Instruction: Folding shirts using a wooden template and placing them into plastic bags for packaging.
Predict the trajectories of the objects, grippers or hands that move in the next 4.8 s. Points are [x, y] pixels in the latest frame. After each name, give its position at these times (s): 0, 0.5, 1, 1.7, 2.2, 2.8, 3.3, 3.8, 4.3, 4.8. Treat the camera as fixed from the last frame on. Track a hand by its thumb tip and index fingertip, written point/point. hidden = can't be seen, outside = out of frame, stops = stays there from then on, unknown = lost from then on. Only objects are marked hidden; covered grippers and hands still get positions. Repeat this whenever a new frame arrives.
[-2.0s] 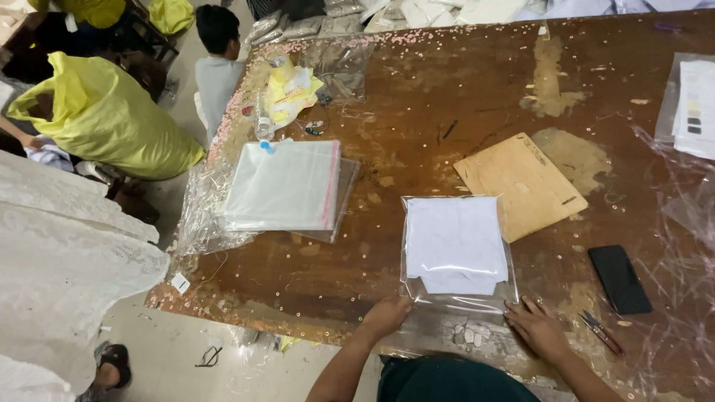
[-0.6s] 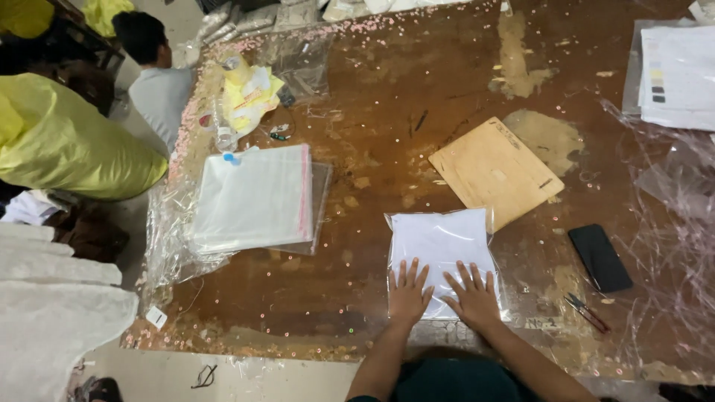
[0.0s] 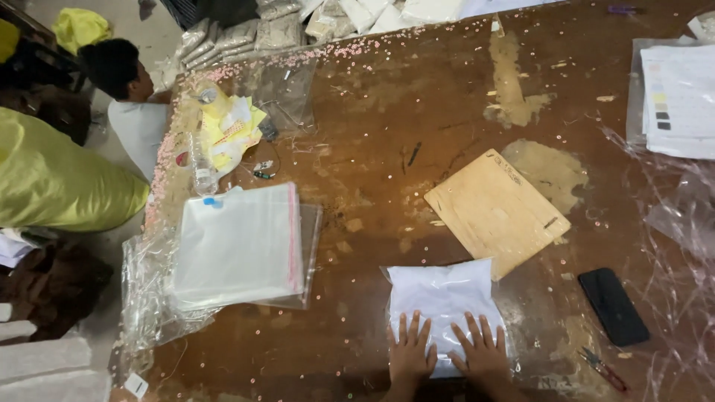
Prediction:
white shirt in clear plastic bag: [444, 318] [443, 316] [447, 319] [437, 339] [438, 395] [437, 388] [437, 388] [435, 396] [422, 250] hidden
left hand: [434, 344]/[429, 319] [436, 344]/[429, 318] [437, 346]/[432, 320] outside/[438, 371] outside/[418, 381] [424, 399]/[414, 372] [425, 398]/[414, 373] outside/[410, 388] outside/[378, 386] [431, 396]/[422, 370]
right hand: [450, 355]/[453, 325] [448, 351]/[453, 324] [453, 354]/[457, 326] [457, 357]/[452, 343] [413, 372]/[416, 361] [443, 373]/[441, 343] [441, 374]/[441, 346] [412, 343]/[413, 327] [485, 228]/[472, 231] [527, 327]/[517, 331]

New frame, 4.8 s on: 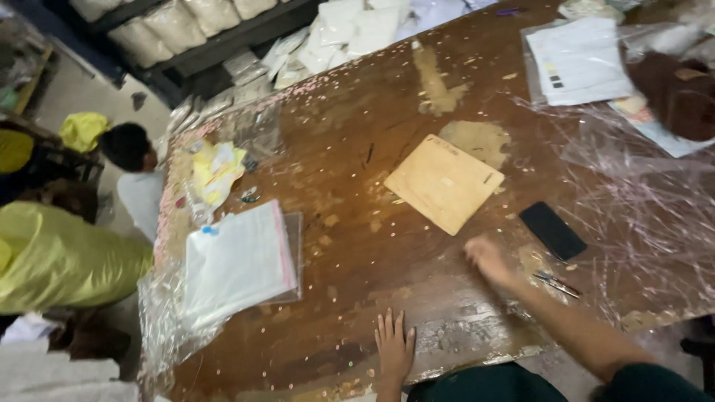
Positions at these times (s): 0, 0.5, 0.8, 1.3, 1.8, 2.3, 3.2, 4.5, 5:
left hand: [412, 329]/[403, 312] [458, 330]/[445, 306] [455, 331]/[449, 303] [458, 367]/[469, 344] outside outside outside unknown
right hand: [473, 250]/[467, 255] [463, 337]/[450, 312] [462, 336]/[454, 312] [458, 386]/[466, 357] outside outside outside unknown

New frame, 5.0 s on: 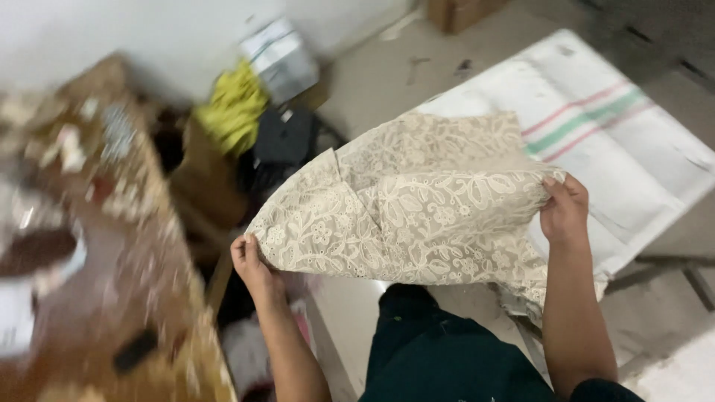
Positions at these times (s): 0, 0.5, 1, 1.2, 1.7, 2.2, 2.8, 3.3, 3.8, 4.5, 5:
wooden folding template: [111, 313] [111, 313] [111, 313] [111, 313] [111, 313] [111, 313] [111, 313] [111, 313] [111, 313] [111, 313] [39, 302]
beige lace shirt: [413, 218] [363, 274] [286, 328] [264, 346] outside outside [179, 354] [179, 352] [177, 361] [200, 356] [184, 364]
left hand: [252, 231]/[253, 234] [187, 399]/[189, 397] outside outside outside outside outside outside outside [160, 379]/[161, 369] [170, 382]/[166, 373]
right hand: [549, 179]/[548, 175] [424, 198]/[421, 193] [269, 262]/[269, 261] [220, 279]/[223, 276] outside unknown

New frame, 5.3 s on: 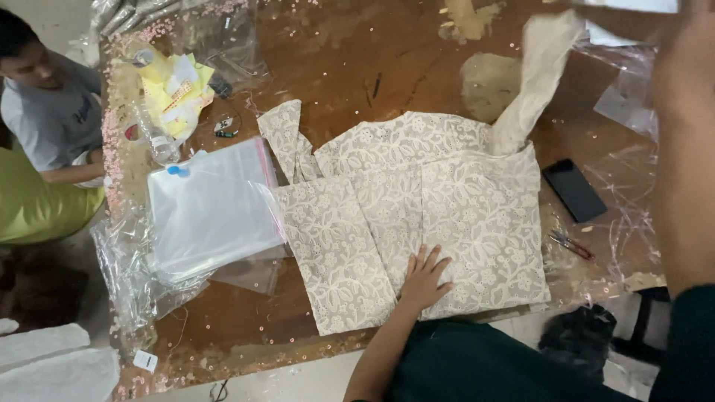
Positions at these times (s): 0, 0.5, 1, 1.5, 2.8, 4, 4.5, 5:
wooden folding template: [626, 22] [462, 125] [395, 149] [394, 154] [414, 135] stops
beige lace shirt: [413, 223] [408, 229] [408, 229] [407, 228] [429, 211] [453, 215] [456, 215] [450, 212]
left hand: [453, 283]/[449, 257] [377, 221]/[383, 214] [369, 195]/[356, 182] [314, 287]/[300, 283] [359, 263]/[359, 260] [405, 284]/[401, 264] [400, 308]/[383, 297] [418, 323]/[413, 286]
right hand: [684, 21]/[667, 19] [505, 174]/[512, 178] [435, 180]/[443, 172] [404, 222]/[400, 202] [352, 204]/[350, 195] [404, 294]/[404, 280] [409, 298]/[419, 301] [413, 267]/[412, 263]

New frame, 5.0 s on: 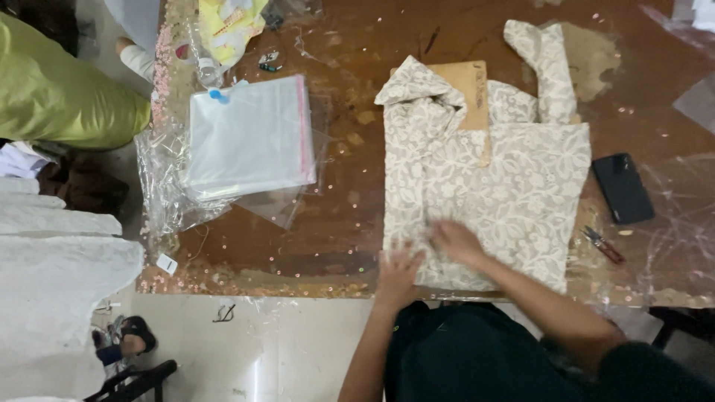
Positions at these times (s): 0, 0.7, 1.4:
beige lace shirt: [480, 188] [469, 176] [484, 185]
left hand: [421, 288]/[425, 251] [418, 268]/[421, 245] [433, 283]/[432, 252]
right hand: [429, 231]/[428, 229] [391, 101]/[398, 77] [586, 170]/[584, 173]

